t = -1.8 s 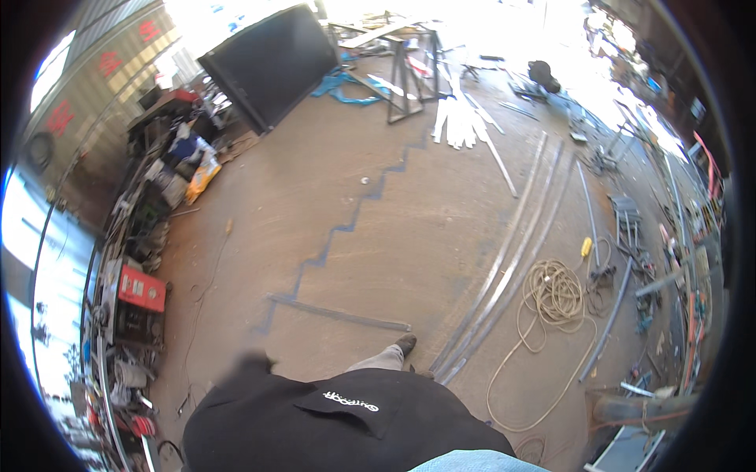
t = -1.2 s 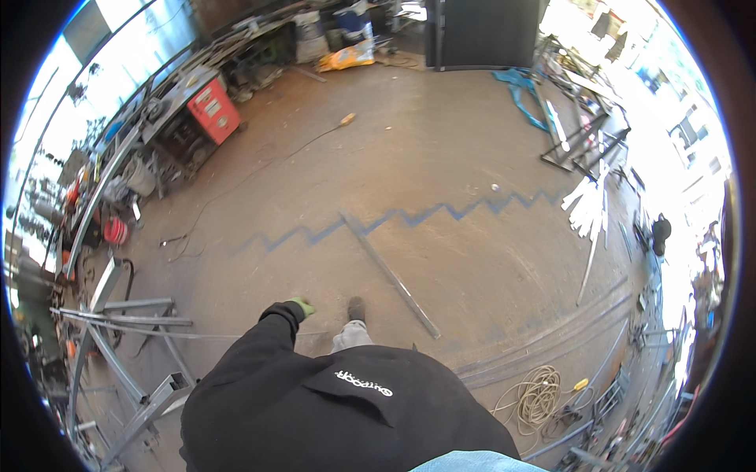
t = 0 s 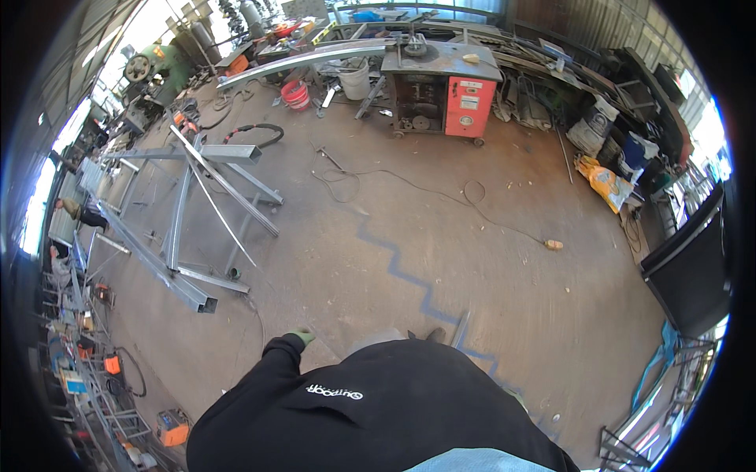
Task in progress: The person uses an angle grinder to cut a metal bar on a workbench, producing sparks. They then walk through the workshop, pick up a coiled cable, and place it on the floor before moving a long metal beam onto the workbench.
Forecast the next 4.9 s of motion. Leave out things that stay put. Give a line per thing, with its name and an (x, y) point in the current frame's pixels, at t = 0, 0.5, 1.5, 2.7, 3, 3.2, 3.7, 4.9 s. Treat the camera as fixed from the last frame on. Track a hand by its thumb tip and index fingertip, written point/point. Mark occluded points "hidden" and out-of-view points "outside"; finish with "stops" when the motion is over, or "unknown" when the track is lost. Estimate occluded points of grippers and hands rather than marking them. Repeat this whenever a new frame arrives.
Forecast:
beige power cable with yellow plug: (413, 185) (413, 185) (413, 185) (413, 185) (413, 185) (413, 185) (413, 185) (370, 212)
left hand: (316, 335)/(310, 334) (340, 311)/(334, 313) (308, 260)/(304, 268) (277, 158)/(272, 164) (249, 153)/(238, 156) (239, 160)/(225, 162) (233, 160)/(224, 162) (216, 154)/(211, 156)
right hand: (500, 387)/(498, 388) (530, 317)/(527, 320) (486, 180)/(488, 188) (393, 95)/(395, 99) (394, 106)/(396, 110) (393, 128)/(397, 133) (356, 145)/(363, 151) (359, 200)/(364, 199)

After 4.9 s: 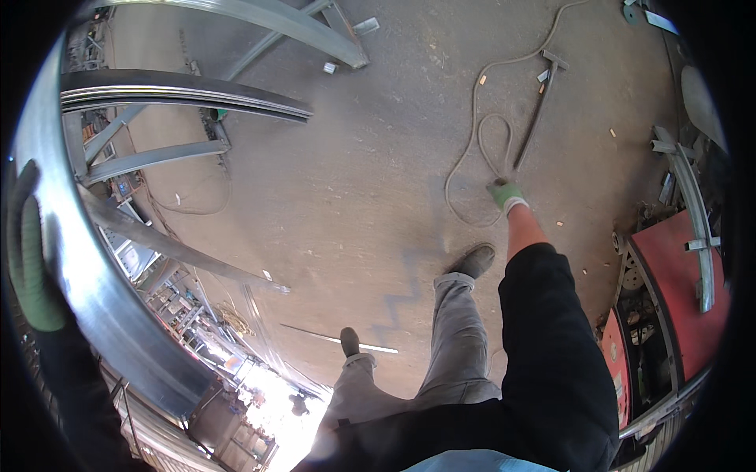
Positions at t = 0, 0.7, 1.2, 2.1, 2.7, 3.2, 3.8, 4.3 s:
beige power cable with yellow plug: (488, 165) (512, 202) (506, 261) (492, 6) outside (595, 213) outside outside
left hand: (28, 199)/(27, 159) (100, 142)/(84, 120) (252, 312)/(199, 127) unknown
right hand: (485, 186)/(493, 180) (542, 330)/(546, 315) outside outside/(481, 461) (531, 451)/(525, 443) outside (519, 441)/(523, 434) (524, 448)/(512, 438)

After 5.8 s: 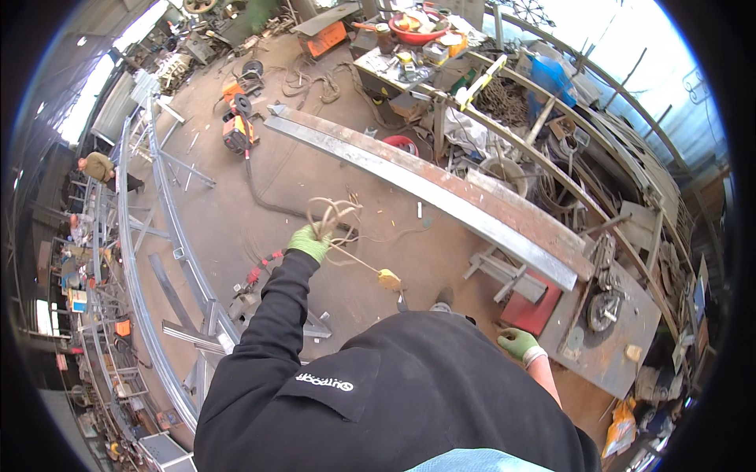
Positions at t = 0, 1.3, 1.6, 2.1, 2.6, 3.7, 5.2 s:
beige power cable with yellow plug: (333, 224) (227, 153) (266, 94) (356, 108) (384, 125) stops
welded metal bracket with crossbars: (506, 275) hidden hidden hidden hidden hidden (371, 156)
left hand: (326, 234)/(327, 228) (224, 134)/(220, 143) (251, 79)/(249, 85) (326, 86)/(320, 86) (348, 146)/(349, 140) (352, 222)/(350, 216) (325, 233)/(326, 232)
right hand: (501, 339)/(504, 334) (469, 271)/(469, 275) (459, 267)/(460, 271) (444, 281)/(444, 292) (456, 294)/(455, 303) (510, 279)/(519, 283) (413, 178)/(426, 179)

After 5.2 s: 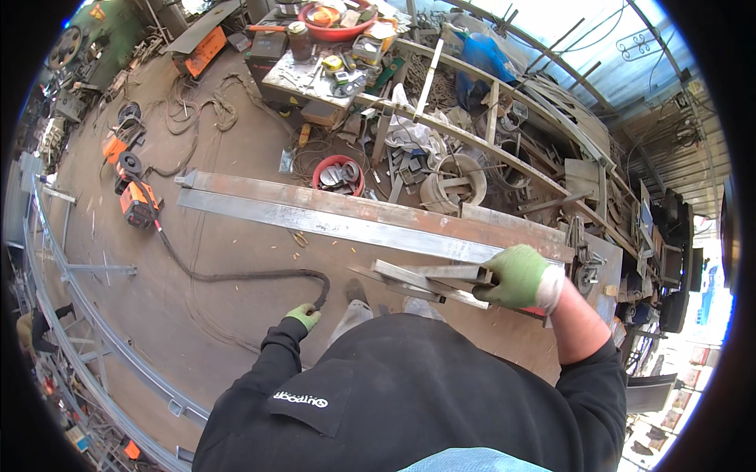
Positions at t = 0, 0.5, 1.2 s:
welded metal bracket with crossbars: (428, 280) (478, 141) (514, 151)
left hand: (318, 314)/(313, 308) (319, 297)/(318, 294) (318, 312)/(313, 312)
right hand: (484, 294)/(488, 282) (656, 135)/(650, 107) (537, 136)/(536, 127)

